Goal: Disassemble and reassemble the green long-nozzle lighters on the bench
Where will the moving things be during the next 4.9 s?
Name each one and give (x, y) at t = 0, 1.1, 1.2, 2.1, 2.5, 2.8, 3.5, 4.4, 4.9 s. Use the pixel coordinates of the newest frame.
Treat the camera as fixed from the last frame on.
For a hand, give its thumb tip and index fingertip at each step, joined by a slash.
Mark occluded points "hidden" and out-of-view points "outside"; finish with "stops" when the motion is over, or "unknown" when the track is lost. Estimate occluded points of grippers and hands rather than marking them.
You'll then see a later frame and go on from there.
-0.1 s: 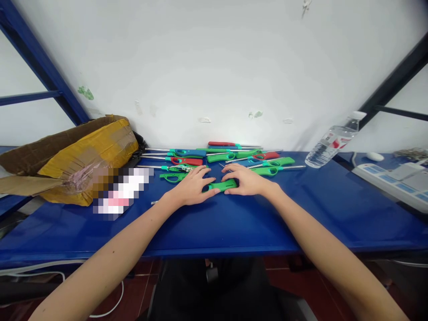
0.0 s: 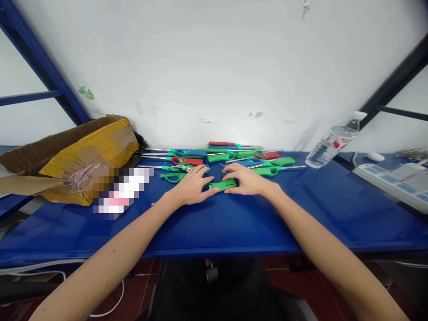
green long-nozzle lighter: (215, 186) (214, 182) (214, 182) (213, 178) (214, 181) (214, 181) (224, 168) (214, 178) (215, 178)
left hand: (217, 190)/(215, 180) (211, 188)/(211, 183) (212, 188)/(211, 182) (210, 184)/(210, 179) (214, 188)/(210, 183) (215, 188)/(208, 184) (201, 174)/(197, 175) (208, 185)/(203, 182) (211, 186)/(209, 179)
right hand: (226, 193)/(222, 183) (223, 187)/(221, 182) (223, 187)/(221, 182) (221, 180)/(217, 175) (220, 184)/(223, 183) (219, 185)/(224, 185) (233, 171)/(233, 165) (223, 182)/(224, 179) (223, 181)/(221, 176)

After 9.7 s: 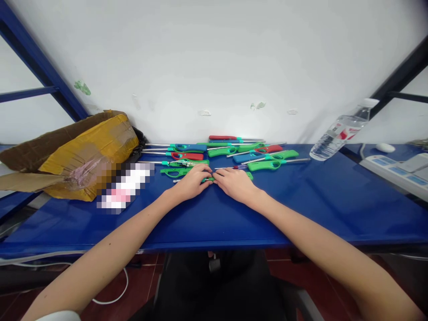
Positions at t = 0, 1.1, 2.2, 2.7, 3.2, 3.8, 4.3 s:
green lighter casing half: hidden hidden hidden (224, 166) (230, 158) (223, 168) (225, 168)
right hand: (217, 180)/(216, 178) (218, 178)/(215, 177) (218, 172)/(213, 171) (220, 167)/(213, 164) (227, 160)/(219, 153) (220, 175)/(213, 160) (232, 170)/(225, 167)

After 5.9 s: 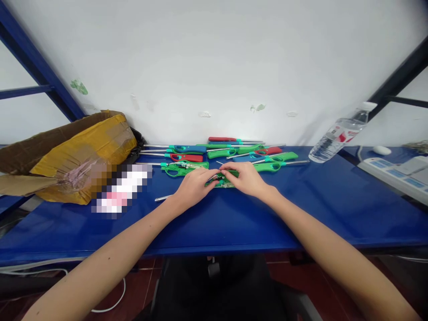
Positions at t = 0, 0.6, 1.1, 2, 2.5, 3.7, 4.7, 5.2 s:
green lighter casing half: (227, 174) (224, 170) (228, 176) (224, 177) (224, 177) (221, 176) stops
left hand: (218, 181)/(220, 173) (219, 180)/(221, 178) (218, 181)/(222, 179) (215, 183)/(218, 174) (214, 182)/(215, 173) (211, 181)/(211, 173) (212, 182)/(211, 175) (212, 185)/(215, 170)
right hand: (224, 172)/(219, 172) (229, 168)/(221, 166) (224, 173)/(221, 174) (223, 172)/(218, 172) (229, 174)/(221, 172) (220, 184)/(221, 183) (228, 173)/(229, 174) (219, 173)/(221, 174)

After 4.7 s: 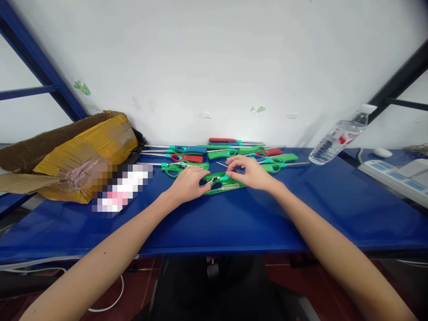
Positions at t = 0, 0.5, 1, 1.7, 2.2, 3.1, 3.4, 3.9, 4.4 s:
green lighter casing half: (217, 177) (217, 178) (223, 178) hidden hidden hidden hidden (218, 192) (218, 192)
left hand: (212, 183)/(211, 176) (212, 186)/(215, 171) (213, 186)/(215, 180) (217, 191)/(216, 181) (216, 188)/(216, 182) (214, 190)/(220, 181) (216, 192)/(219, 182) (203, 189)/(205, 172) (195, 195)/(200, 180)
right hand: (228, 174)/(229, 175) (219, 174)/(221, 174) (219, 177)/(221, 178) (229, 192)/(230, 189) (229, 185)/(227, 185) (229, 183)/(227, 180) (228, 184)/(226, 181) (228, 184)/(224, 182) (227, 181)/(221, 178)

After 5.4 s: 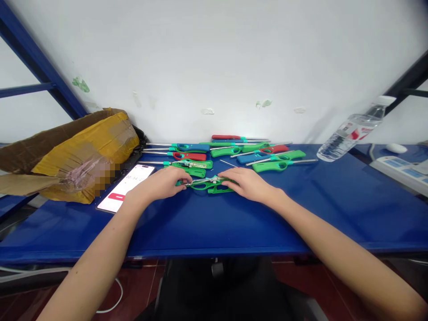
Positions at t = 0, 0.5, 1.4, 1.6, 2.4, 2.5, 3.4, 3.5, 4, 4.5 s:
left hand: (186, 186)/(191, 186) (185, 187)/(188, 187) (188, 187)/(192, 187) (189, 187)/(192, 187) (187, 186)/(192, 186) (187, 185)/(192, 184) (203, 194)/(205, 178) (204, 195)/(207, 179) (199, 193)/(204, 184) (200, 189)/(203, 182)
right hand: (222, 184)/(216, 179) (221, 187)/(215, 182) (225, 186)/(220, 182) (224, 186)/(219, 182) (225, 182)/(218, 182) (225, 182)/(218, 182) (223, 184)/(216, 182) (220, 185)/(212, 183) (233, 195)/(225, 181) (228, 198)/(220, 165)

